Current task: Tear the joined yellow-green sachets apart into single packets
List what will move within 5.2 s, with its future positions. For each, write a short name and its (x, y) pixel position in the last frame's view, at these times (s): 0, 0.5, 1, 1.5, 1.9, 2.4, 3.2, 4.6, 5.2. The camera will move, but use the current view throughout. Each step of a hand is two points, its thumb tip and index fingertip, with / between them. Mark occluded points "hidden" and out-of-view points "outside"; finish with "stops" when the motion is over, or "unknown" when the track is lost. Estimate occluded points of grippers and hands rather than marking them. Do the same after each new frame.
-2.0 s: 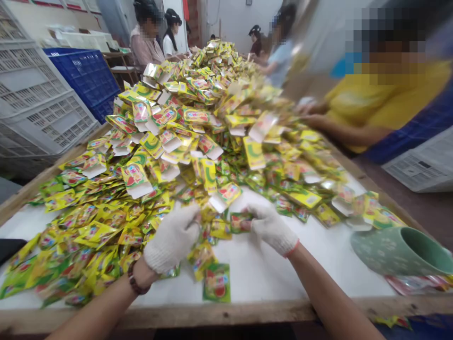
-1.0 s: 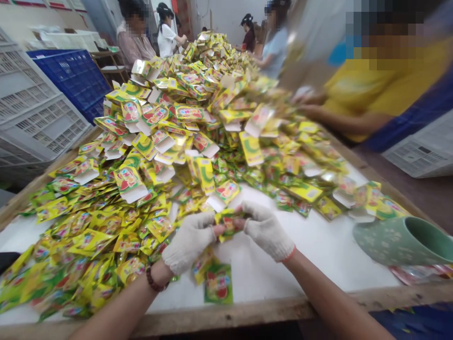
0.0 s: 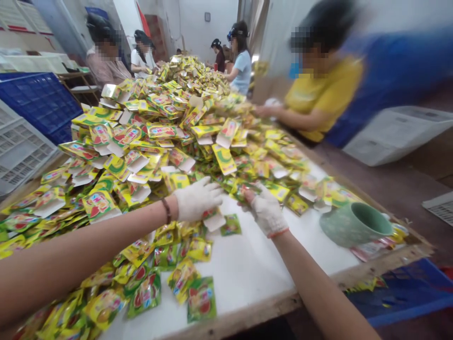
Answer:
yellow watermelon-print carton: (213, 217) (202, 228) (203, 238) (209, 248) (209, 247) (225, 273) (228, 287) (434, 322) hidden
green sachet: (247, 194) (225, 223) (219, 232) (222, 245) hidden hidden hidden hidden hidden
left hand: (206, 210)/(218, 209) (203, 239)/(198, 219) (200, 245)/(202, 231) (200, 255)/(207, 235) (208, 254)/(208, 238) (222, 261)/(218, 243) (219, 257)/(220, 263) (191, 219)/(192, 216) (173, 224)/(177, 230)
right hand: (244, 189)/(248, 185) (222, 217)/(224, 217) (213, 228)/(214, 226) (218, 242)/(214, 240) (212, 257)/(212, 260) (235, 258)/(237, 246) (230, 260)/(227, 261) (436, 315)/(412, 296) (231, 223)/(220, 220)

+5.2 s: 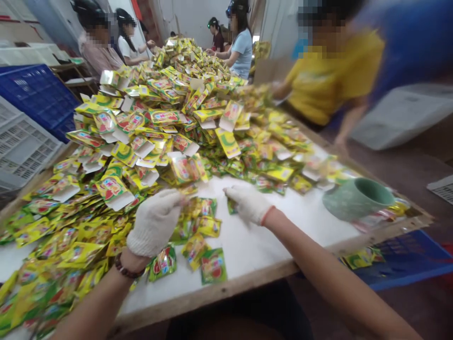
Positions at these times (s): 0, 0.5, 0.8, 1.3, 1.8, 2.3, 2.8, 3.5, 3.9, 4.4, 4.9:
yellow watermelon-print carton: (197, 168) (197, 168) (197, 168) (196, 159) (212, 205) (219, 211) (223, 223) (221, 222) (226, 240) (230, 249) (229, 253)
green sachet: (232, 204) (223, 216) (219, 218) (238, 199) (242, 203) (240, 206) (235, 217) hidden hidden hidden hidden
yellow sachet: (187, 196) (206, 209) (209, 213) hidden hidden hidden hidden hidden hidden hidden hidden
left hand: (183, 201)/(187, 207) (204, 210)/(199, 217) (214, 216)/(204, 212) (197, 172)/(208, 166) (208, 205)/(212, 197) (217, 214)/(216, 198) (222, 231)/(224, 210) (221, 231)/(225, 209) (225, 226)/(231, 215) (225, 236)/(221, 230) (227, 234)/(221, 218)
right hand: (236, 202)/(226, 199) (231, 203)/(237, 210) (224, 207)/(230, 201) (235, 189)/(236, 190) (239, 192)/(243, 198) (239, 192)/(242, 200) (232, 206)/(241, 216) (234, 222)/(231, 229) (241, 233)/(240, 243) (246, 224)/(247, 224) (238, 233)/(237, 228)

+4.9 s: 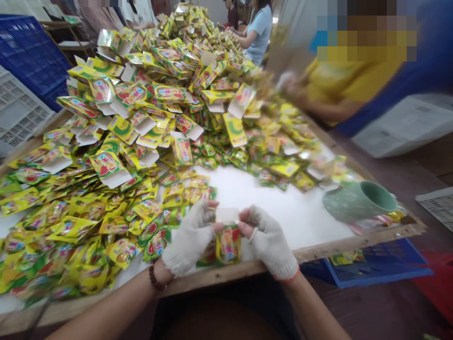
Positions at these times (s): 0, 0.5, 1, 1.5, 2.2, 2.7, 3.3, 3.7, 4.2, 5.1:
yellow watermelon-print carton: (228, 242) (227, 244) (226, 244) (227, 249) (321, 239) hidden hidden hidden hidden hidden
yellow watermelon-print carton: (182, 150) (182, 150) (182, 150) (182, 150) (182, 150) (182, 150) (182, 150) (182, 150) (181, 150) (215, 207)
green sachet: hidden hidden hidden hidden hidden hidden (250, 196) (227, 205) (232, 200) (236, 206)
yellow sachet: hidden hidden hidden hidden hidden (199, 181) (213, 192) (215, 198) hidden hidden
left hand: (227, 223)/(222, 206) (223, 224)/(219, 213) (218, 227)/(219, 223) (217, 247)/(228, 247) (205, 181)/(211, 180) (204, 177)/(199, 180) (212, 194)/(202, 193) (224, 204)/(215, 200) (191, 164)/(188, 155) (204, 212)/(219, 192)
right hand: (238, 223)/(236, 218) (236, 221)/(235, 225) (235, 226)/(232, 219) (237, 237)/(234, 240) (336, 234)/(331, 232) (305, 185)/(298, 180) (247, 198)/(252, 193) (223, 205)/(228, 193) (228, 193)/(229, 198) (233, 202)/(233, 202)

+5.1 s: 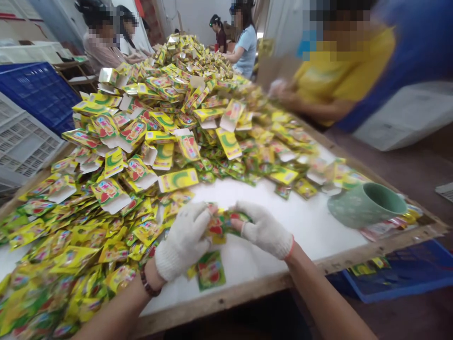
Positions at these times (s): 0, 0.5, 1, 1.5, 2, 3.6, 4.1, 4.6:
yellow watermelon-print carton: (214, 224) (221, 225) (219, 221) (220, 223) (234, 247) (293, 250) hidden hidden
green sachet: (235, 222) (231, 223) (228, 216) hidden hidden hidden hidden hidden
yellow-green sachets: hidden hidden hidden hidden hidden hidden (208, 208) (226, 211)
left hand: (204, 231)/(217, 209) (211, 234)/(220, 213) (213, 231)/(219, 208) (212, 233)/(220, 209) (227, 239)/(221, 227) (202, 220)/(209, 220) (199, 207)/(201, 209) unknown
right hand: (232, 218)/(232, 218) (233, 218)/(232, 217) (231, 227)/(232, 211) (228, 230)/(232, 214) (248, 230)/(245, 221) (291, 238)/(284, 234) (292, 220)/(291, 203) (231, 208)/(230, 206)

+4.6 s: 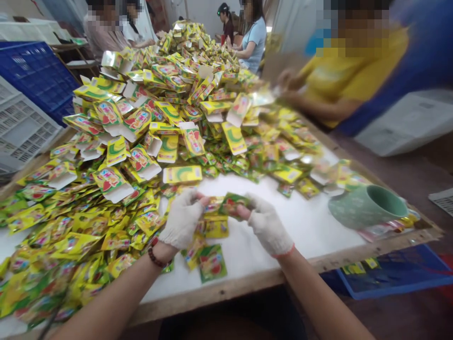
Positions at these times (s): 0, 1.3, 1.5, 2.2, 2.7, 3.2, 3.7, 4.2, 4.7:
yellow watermelon-print carton: (182, 175) (206, 214) (210, 219) (221, 223) (220, 222) (221, 221) (235, 245) (236, 255) (236, 256)
yellow-green sachets: (231, 205) (241, 211) (238, 211) (233, 219) (229, 219) hidden hidden hidden hidden
right hand: (236, 202)/(234, 200) (238, 202)/(237, 206) (235, 202)/(236, 203) (229, 210)/(231, 218) (231, 214)/(227, 211) (221, 226)/(220, 222) (246, 232)/(245, 230) (240, 233)/(238, 235) (241, 237)/(236, 237)

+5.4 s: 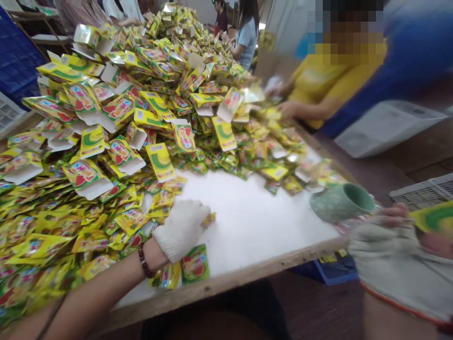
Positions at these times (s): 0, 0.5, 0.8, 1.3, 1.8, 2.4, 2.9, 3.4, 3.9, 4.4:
yellow watermelon-print carton: (161, 162) (161, 162) (161, 162) (161, 162) (160, 160) (200, 196) (204, 203) (211, 204) (214, 211) (234, 234)
yellow sachet: (208, 220) (205, 214) (201, 208) (211, 212) (213, 202) (224, 193) hidden hidden hidden hidden
green sachet: hidden hidden (240, 189) (216, 213) (225, 200) (236, 193) (233, 196) (227, 198) hidden hidden
left hand: (201, 221)/(204, 221) (208, 208)/(204, 209) (207, 209)/(201, 202) (214, 214)/(213, 208) (155, 164)/(167, 160) (197, 215)/(194, 194) (201, 211)/(202, 191) (202, 216)/(206, 195) (213, 217)/(214, 196) (224, 228)/(223, 219)

